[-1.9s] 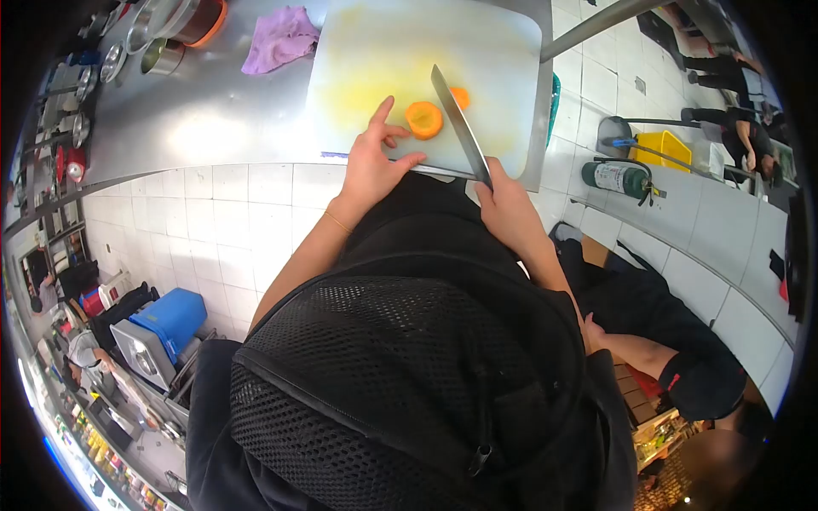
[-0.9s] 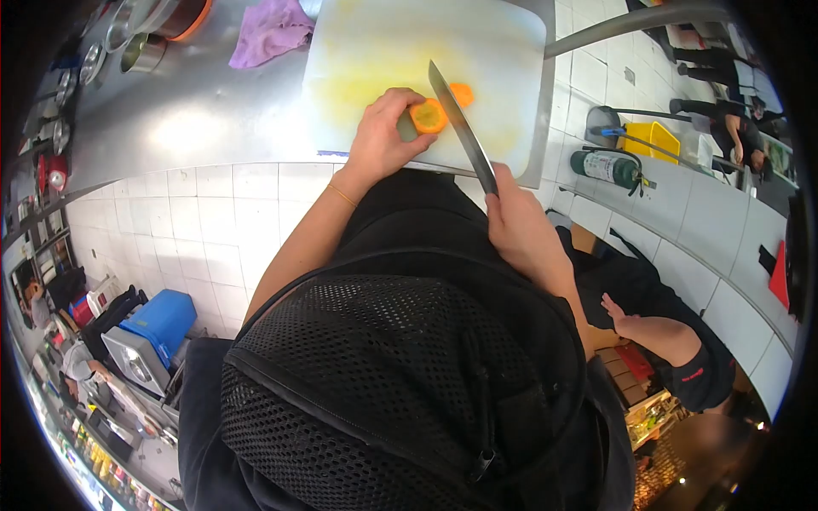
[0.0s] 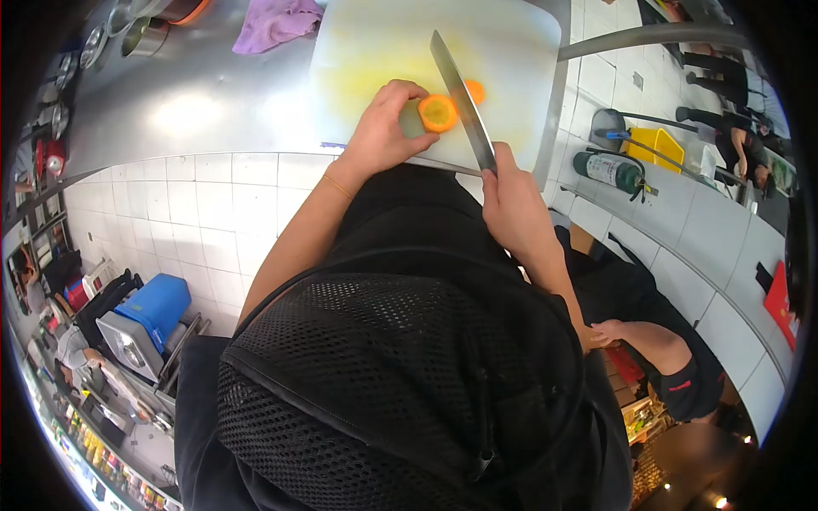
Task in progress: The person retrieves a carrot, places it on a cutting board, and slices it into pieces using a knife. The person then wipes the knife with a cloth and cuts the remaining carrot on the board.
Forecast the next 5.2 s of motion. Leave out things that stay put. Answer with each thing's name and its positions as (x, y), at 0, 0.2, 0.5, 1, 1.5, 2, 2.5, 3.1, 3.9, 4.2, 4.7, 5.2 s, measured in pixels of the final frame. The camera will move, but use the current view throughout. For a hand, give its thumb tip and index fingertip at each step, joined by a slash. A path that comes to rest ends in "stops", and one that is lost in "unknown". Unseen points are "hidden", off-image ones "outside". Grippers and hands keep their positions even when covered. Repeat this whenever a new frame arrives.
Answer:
steel cleaver knife: (464, 102) (464, 103) (464, 102) (464, 101) (462, 104) (470, 124) (454, 90) stops

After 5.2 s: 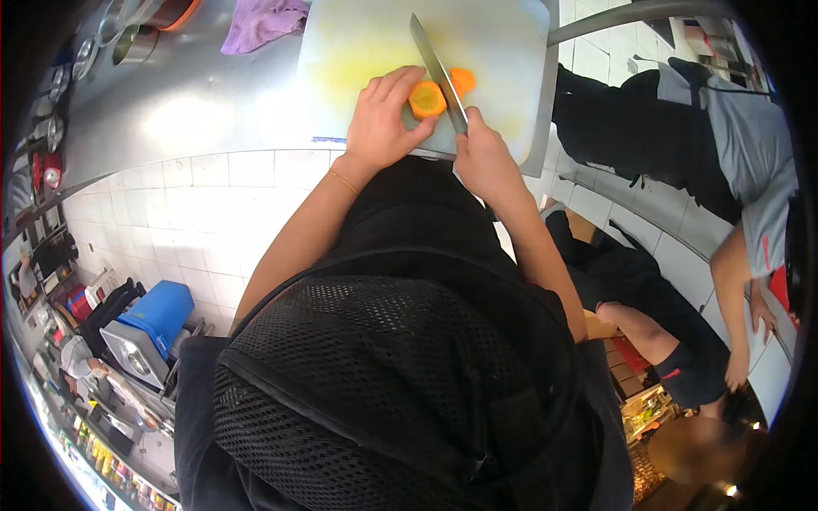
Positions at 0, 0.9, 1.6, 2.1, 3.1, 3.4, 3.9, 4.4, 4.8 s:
steel cleaver knife: (441, 77) (445, 97) (435, 94) (432, 96) (435, 99) (434, 99) (452, 124) (413, 66) (446, 87)
thick carrot chunk: (427, 100) (405, 104) stops
left hand: (430, 111)/(418, 72) (404, 121)/(397, 80) (400, 116)/(393, 83) (400, 116)/(393, 83) (400, 116)/(393, 83) (400, 116)/(392, 82) (399, 115)/(392, 82) (402, 114)/(394, 83) (418, 118)/(388, 91)
right hand: (461, 134)/(467, 119) (470, 150)/(476, 135) (468, 154)/(472, 139) (465, 157)/(469, 141) (468, 161)/(472, 145) (469, 160)/(472, 145) (488, 188)/(493, 172) (440, 115)/(445, 108) (474, 150)/(475, 130)

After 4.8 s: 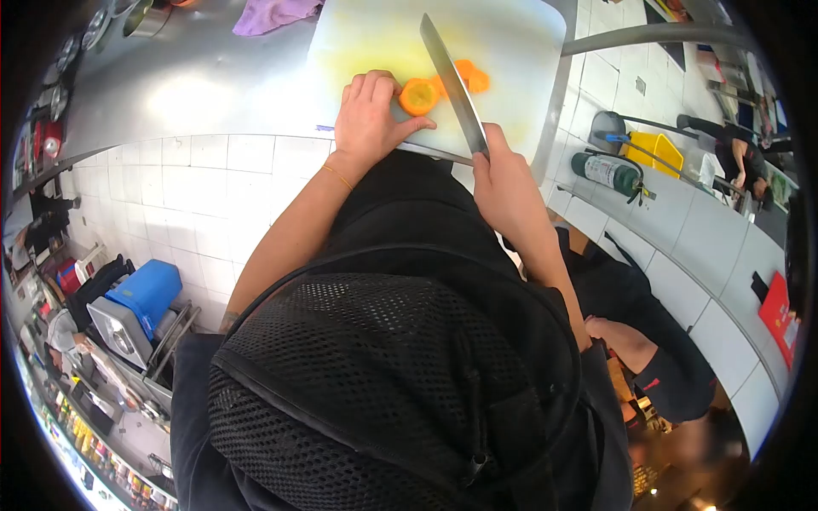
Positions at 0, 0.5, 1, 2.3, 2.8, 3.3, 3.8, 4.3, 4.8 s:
steel cleaver knife: (456, 87) (443, 93) (442, 90) (448, 101) (456, 114) (445, 90) (431, 60) (466, 45) (455, 66)
right hand: (478, 151)/(481, 132) (478, 159)/(480, 137) (473, 158)/(475, 135) (480, 167)/(482, 146) (487, 182)/(489, 161) (473, 150)/(476, 133) (447, 107)/(455, 93) (499, 104)/(504, 85) (491, 129)/(496, 107)

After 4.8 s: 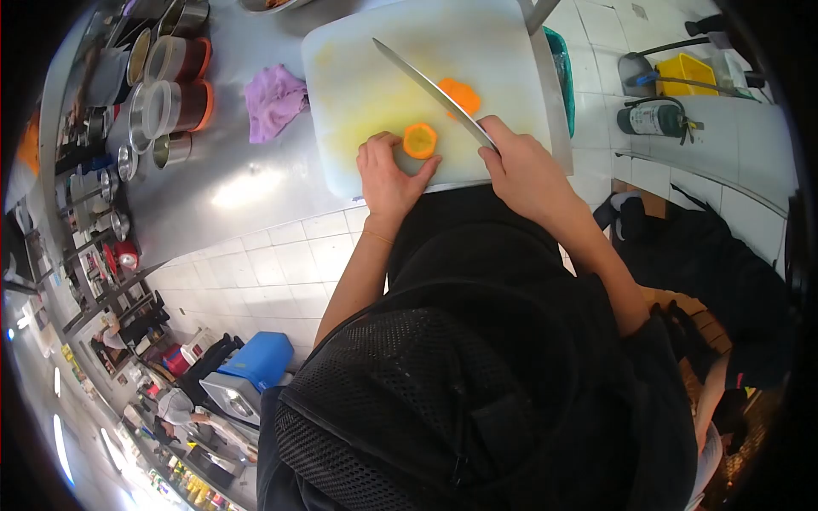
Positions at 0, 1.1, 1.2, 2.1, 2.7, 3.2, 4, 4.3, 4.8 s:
steel cleaver knife: (441, 97) (447, 80) (454, 57) (477, 70) stops
steel mixing bowl: (275, 4) (275, 4) (275, 4) outside (243, 3) (91, 183) (97, 197) (82, 216) (114, 135)
left hand: (437, 156)/(398, 134) (372, 134)/(366, 103) (362, 122)/(353, 97) outside/(245, 9) (242, 16)/(252, 17) (122, 181)/(126, 165) (103, 199)/(100, 199) (95, 209)/(92, 212) (141, 140)/(141, 130)
right hand: (485, 151)/(483, 127) (475, 137)/(473, 109) (480, 118)/(478, 85) (533, 152)/(536, 146) (476, 202)/(480, 196) (431, 201)/(437, 198) (376, 214)/(383, 213) (397, 243)/(402, 242) (399, 286)/(396, 282)

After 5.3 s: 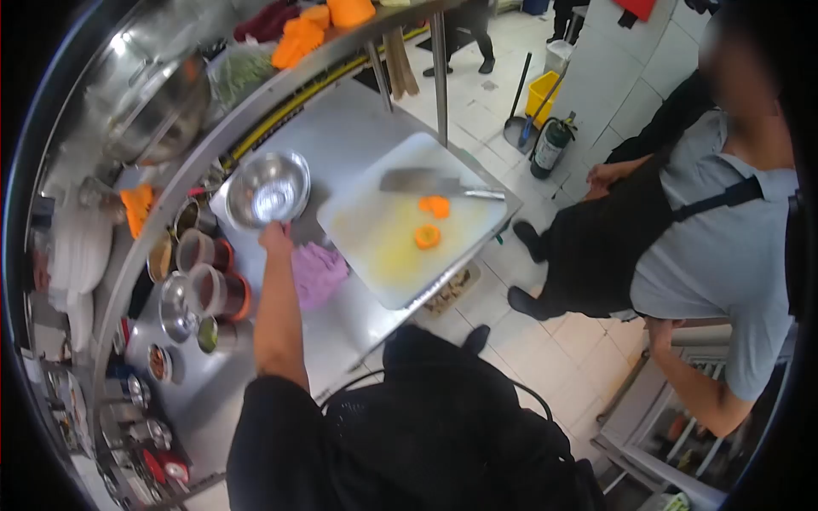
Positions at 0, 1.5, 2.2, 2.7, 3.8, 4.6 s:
steel cleaver knife: (435, 184) (449, 168) (445, 217) (439, 217) stops
steel mixing bowl: (268, 190) (366, 132) hidden hidden hidden hidden
left hand: (281, 222)/(280, 226) (437, 238)/(419, 220) (441, 246)/(415, 234) (444, 247)/(411, 237) (444, 244)/(417, 241) (442, 244)/(419, 241)
right hand: (506, 413)/(510, 415) (473, 186)/(459, 172) (483, 219)/(478, 213) (478, 220)/(472, 214) stops

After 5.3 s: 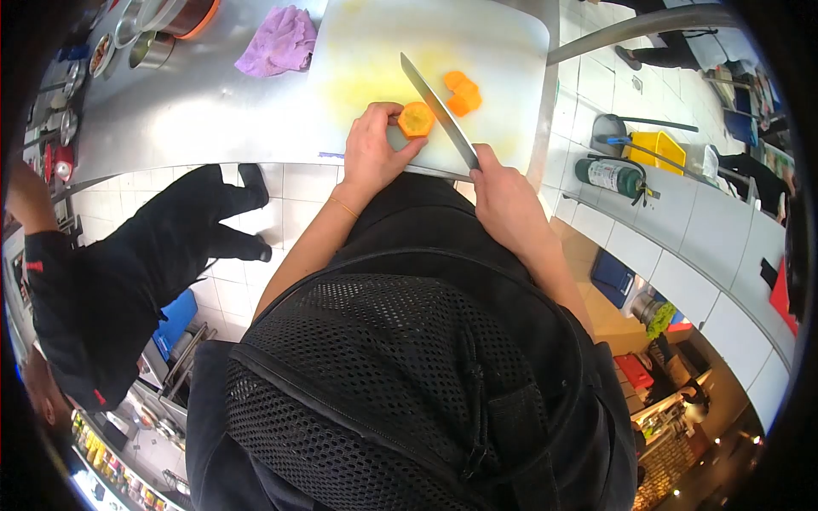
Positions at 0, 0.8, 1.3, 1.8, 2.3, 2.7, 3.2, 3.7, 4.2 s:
steel cleaver knife: (441, 114) (445, 117) (446, 114) (461, 131) (433, 102) (453, 128) (450, 125) (447, 125) (462, 143)
right hand: (475, 171)/(478, 157) (481, 172)/(484, 157) (484, 170)/(486, 155) (503, 185)/(508, 175) (461, 148)/(470, 141) (484, 183)/(491, 174) (481, 184)/(489, 174) (481, 183)/(489, 173) (497, 202)/(505, 192)

